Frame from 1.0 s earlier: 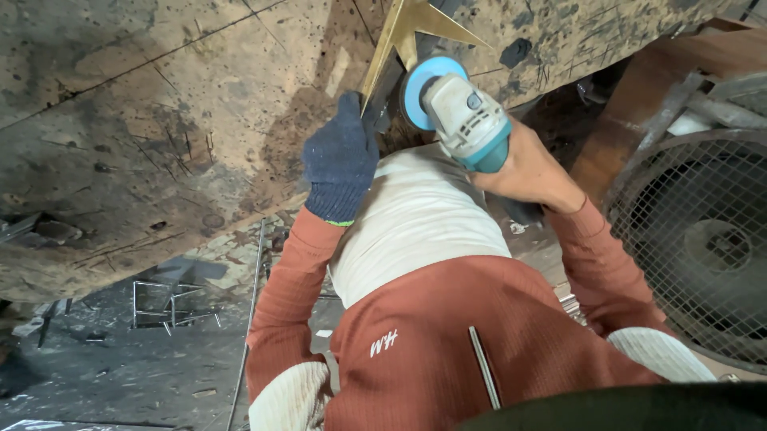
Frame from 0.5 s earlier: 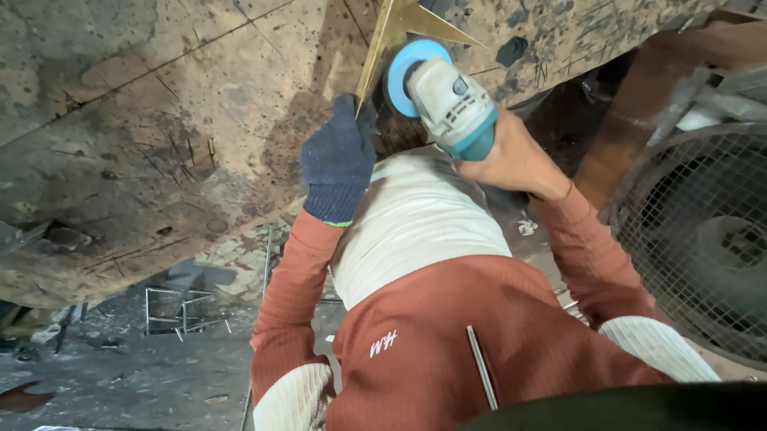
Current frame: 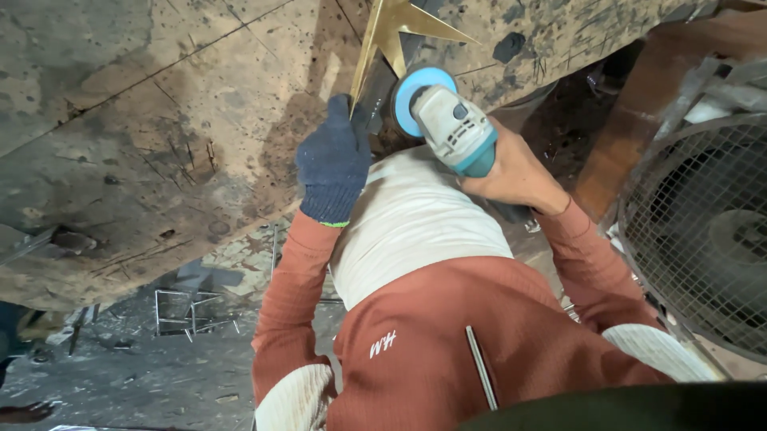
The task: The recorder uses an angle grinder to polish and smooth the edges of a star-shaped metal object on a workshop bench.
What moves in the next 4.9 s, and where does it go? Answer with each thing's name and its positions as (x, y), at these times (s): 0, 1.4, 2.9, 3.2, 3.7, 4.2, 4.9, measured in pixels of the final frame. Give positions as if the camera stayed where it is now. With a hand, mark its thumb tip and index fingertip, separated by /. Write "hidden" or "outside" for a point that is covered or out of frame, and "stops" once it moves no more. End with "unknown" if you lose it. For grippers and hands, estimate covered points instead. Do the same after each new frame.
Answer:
teal and grey angle grinder with blue disc: (454, 127) (492, 76) (472, 67) (469, 68) (465, 67) (467, 71) (470, 86)
left hand: (360, 112)/(347, 102) (360, 130)/(346, 102) (354, 124)/(344, 102) (355, 125)/(344, 104) (357, 121)/(344, 104) stops
right hand: (461, 178)/(459, 109) (489, 136)/(499, 88) (473, 131)/(480, 81) (465, 133)/(468, 87) (468, 137)/(470, 103) (465, 138)/(466, 102) (472, 147)/(470, 101)

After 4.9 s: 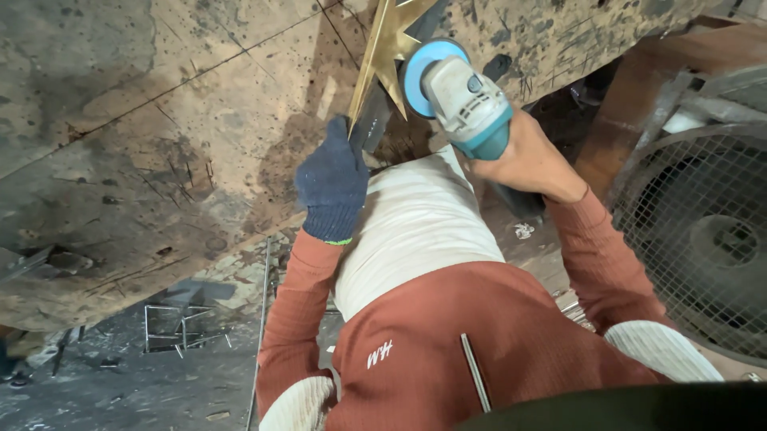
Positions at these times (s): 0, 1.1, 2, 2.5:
teal and grey angle grinder with blue disc: (465, 105) (477, 139) (460, 123) (464, 126)
gold star-shaped metal piece: (386, 38) (406, 42) stops
left hand: (355, 135)/(343, 123) (376, 129)/(363, 123) stops
right hand: (468, 163)/(465, 119) (478, 191)/(480, 142) (472, 176)/(472, 115) (472, 180)/(476, 123)

